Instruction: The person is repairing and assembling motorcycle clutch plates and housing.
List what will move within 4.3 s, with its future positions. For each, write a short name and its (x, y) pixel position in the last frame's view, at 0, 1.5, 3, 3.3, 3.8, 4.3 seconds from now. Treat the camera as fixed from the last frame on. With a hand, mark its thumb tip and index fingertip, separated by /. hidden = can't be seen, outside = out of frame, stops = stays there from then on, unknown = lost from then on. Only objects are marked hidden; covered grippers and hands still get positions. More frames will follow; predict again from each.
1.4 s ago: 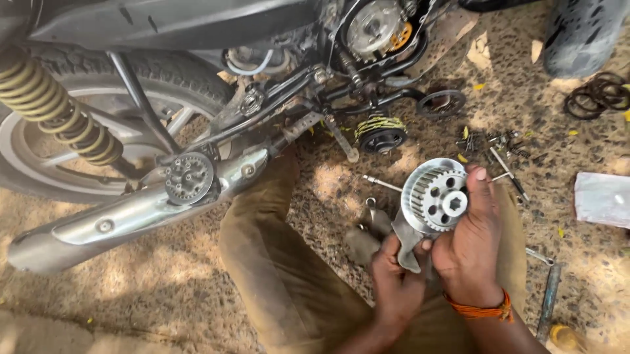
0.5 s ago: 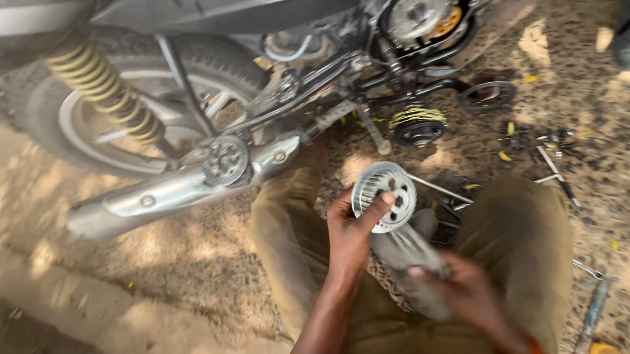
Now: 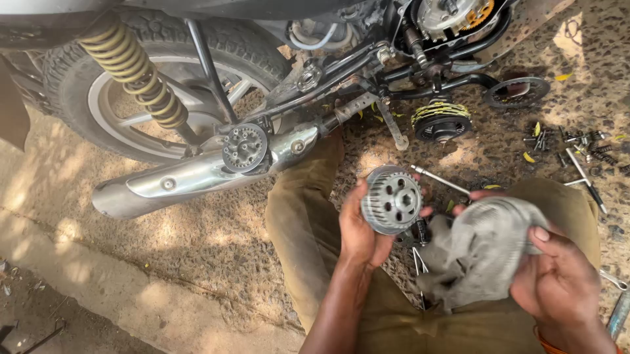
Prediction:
silver splined clutch hub: (392, 201) (370, 196) (380, 200) (382, 203) (376, 205) (373, 196)
grey cloth rag: (482, 249) (414, 208) (446, 191) (438, 187) (427, 192) hidden
left hand: (362, 179)/(391, 162) (375, 196)/(358, 175) (405, 226)/(370, 191) (402, 228)/(371, 195) (401, 230)/(370, 194) (349, 180)/(377, 162)
right hand: (531, 224)/(487, 200) (417, 227)/(403, 199) (420, 230)/(404, 205) (428, 223)/(406, 200) (418, 224)/(395, 204) unknown

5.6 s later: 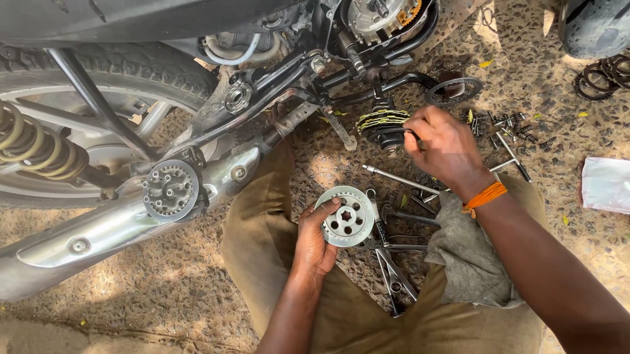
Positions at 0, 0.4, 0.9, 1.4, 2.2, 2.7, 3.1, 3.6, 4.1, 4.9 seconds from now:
silver splined clutch hub: (345, 216) (348, 221) (348, 216) (350, 216) (357, 210) (357, 206) (355, 207) (352, 210) (354, 211) (358, 229)
dark yellow-tabbed friction plate: (389, 134) (388, 134) (388, 137) (393, 144) (361, 217) (356, 203) (354, 204) (351, 210) (353, 212) (355, 221)
toothed steel clutch plate: (454, 91) (454, 91) (454, 91) (454, 91) (454, 91) (454, 91) (454, 91) (454, 91) (450, 95) (386, 197)
left hand: (334, 202)/(341, 197) (340, 205)/(345, 202) (337, 202)/(344, 199) (325, 207)/(342, 201) (304, 194)/(347, 188) (319, 192)/(348, 193) (314, 191)/(351, 189) (310, 194)/(344, 191) (317, 197)/(342, 192) (360, 207)/(364, 209)
right hand: (408, 135)/(409, 127) (406, 134)/(410, 128) (405, 144)/(404, 136) (394, 159)/(391, 154) (382, 183)/(376, 174) (354, 243)/(343, 173) (355, 244)/(348, 174) (400, 167)/(408, 130) (474, 97)/(473, 90) (412, 179)/(403, 176)

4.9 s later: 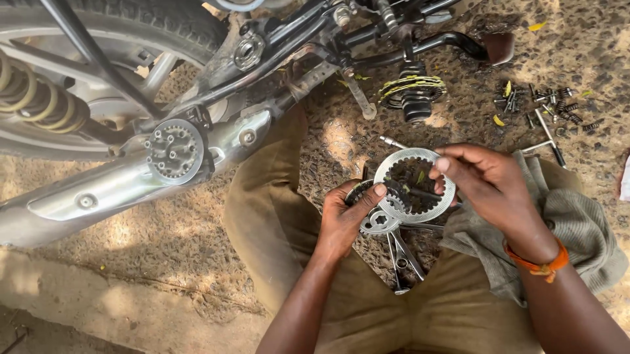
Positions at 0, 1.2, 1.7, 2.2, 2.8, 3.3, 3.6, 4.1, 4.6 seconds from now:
silver splined clutch hub: (375, 213) (374, 193) (373, 190) (374, 189) (378, 197) (373, 196) stops
toothed steel clutch plate: (414, 185) (373, 192) (371, 191) (372, 189) (379, 196) (372, 195) stops
left hand: (380, 190)/(383, 191) (343, 172)/(369, 171) (331, 170)/(368, 169) (328, 170)/(366, 166) (333, 173)/(372, 172) (335, 176)/(364, 175) (338, 177)/(366, 177) stops
right hand: (442, 164)/(432, 159) (397, 180)/(400, 164) (368, 231)/(376, 152) (374, 228)/(394, 151) (435, 90)/(435, 76) (440, 96)/(437, 89) (437, 97)/(436, 84) (438, 101)/(440, 93) (440, 97)/(437, 86)

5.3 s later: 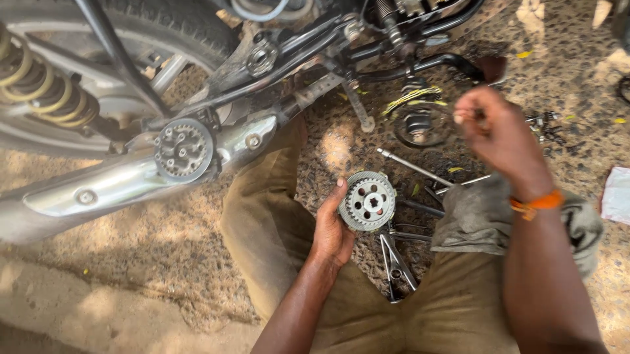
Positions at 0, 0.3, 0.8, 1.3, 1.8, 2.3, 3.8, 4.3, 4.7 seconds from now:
silver splined clutch hub: (369, 202) (364, 195) (366, 196) (364, 198) (345, 191) (358, 195) (364, 206) (362, 204) (360, 192)
dark yellow-tabbed friction plate: (424, 124) (405, 183) (366, 194) (366, 194) (346, 188) (354, 197) hidden hidden hidden
toothed steel clutch plate: hidden hidden hidden hidden (385, 179) (373, 187) (365, 203) (362, 202) (359, 192)
dark yellow-tabbed friction plate: hidden hidden hidden hidden hidden hidden hidden (411, 95) (404, 172)
left hand: (336, 181)/(361, 181) (322, 175)/(358, 174) (319, 174)/(355, 171) (311, 176)/(356, 174) (298, 171)/(339, 167) (308, 175)/(349, 171) (312, 179)/(355, 174) (314, 180)/(356, 179) (310, 173)/(351, 168)
right hand: (462, 119)/(460, 108) (444, 156)/(445, 142) (402, 158)/(400, 146) (382, 189)/(366, 172) (404, 168)/(402, 162) (412, 168)/(405, 156) (440, 102)/(440, 84) (438, 100)/(441, 95) (440, 141)/(439, 134)

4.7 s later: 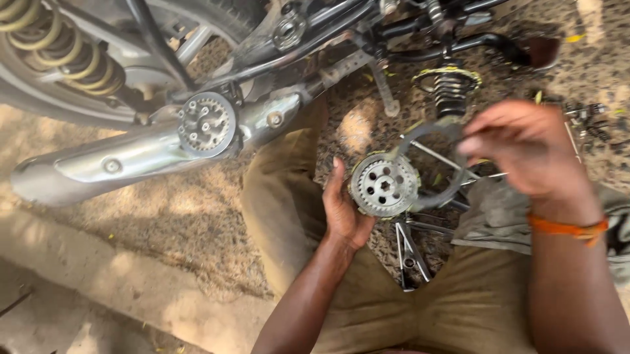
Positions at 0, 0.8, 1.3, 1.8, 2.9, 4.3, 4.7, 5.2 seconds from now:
silver splined clutch hub: (384, 184) (378, 181) (365, 193) (372, 188) (373, 188) (385, 187) (384, 187) (385, 200)
dark yellow-tabbed friction plate: (433, 165) (381, 181) (369, 190) (376, 185) hidden hidden hidden hidden
toothed steel clutch plate: hidden hidden hidden (403, 176) (378, 188) (385, 187) (384, 186) (387, 199)
left hand: (333, 162)/(375, 158) (337, 166)/(371, 164) (326, 167)/(363, 160) (340, 166)/(362, 163) (337, 162)/(371, 160) (355, 166)/(382, 165) (353, 166)/(382, 166) (354, 173)/(383, 172)
right hand: (475, 134)/(475, 126) (427, 150)/(411, 146) (404, 180)/(389, 166) (422, 164)/(421, 156) (407, 232)/(389, 219) (382, 232)/(399, 147) (376, 228)/(404, 149) (468, 134)/(476, 113)

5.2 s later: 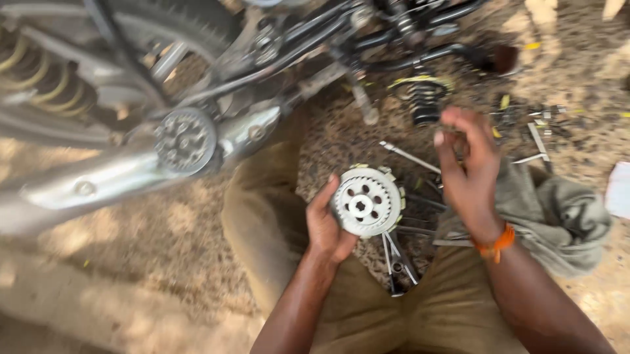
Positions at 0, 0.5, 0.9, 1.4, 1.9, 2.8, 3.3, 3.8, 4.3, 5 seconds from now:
dark yellow-tabbed friction plate: hidden (415, 99) (418, 91) (415, 92) (425, 106) (419, 103) (415, 105) (415, 101) (371, 189) (366, 202)
left hand: (332, 177)/(360, 175) (332, 179)/(356, 179) (332, 179)/(356, 179) (332, 179)/(356, 177) (333, 179)/(355, 179) (340, 183)/(361, 182) (340, 182)/(361, 182) (339, 182)/(357, 182) (318, 173)/(353, 170) (325, 187)/(350, 181)
right hand: (437, 136)/(442, 115) (445, 93)/(447, 83) (449, 93)/(448, 86) (444, 92)/(447, 85) (452, 96)/(457, 91) (438, 98)/(435, 85) (438, 104)/(424, 88) (437, 103)/(437, 94) (402, 159)/(397, 148) (385, 200)/(366, 172)

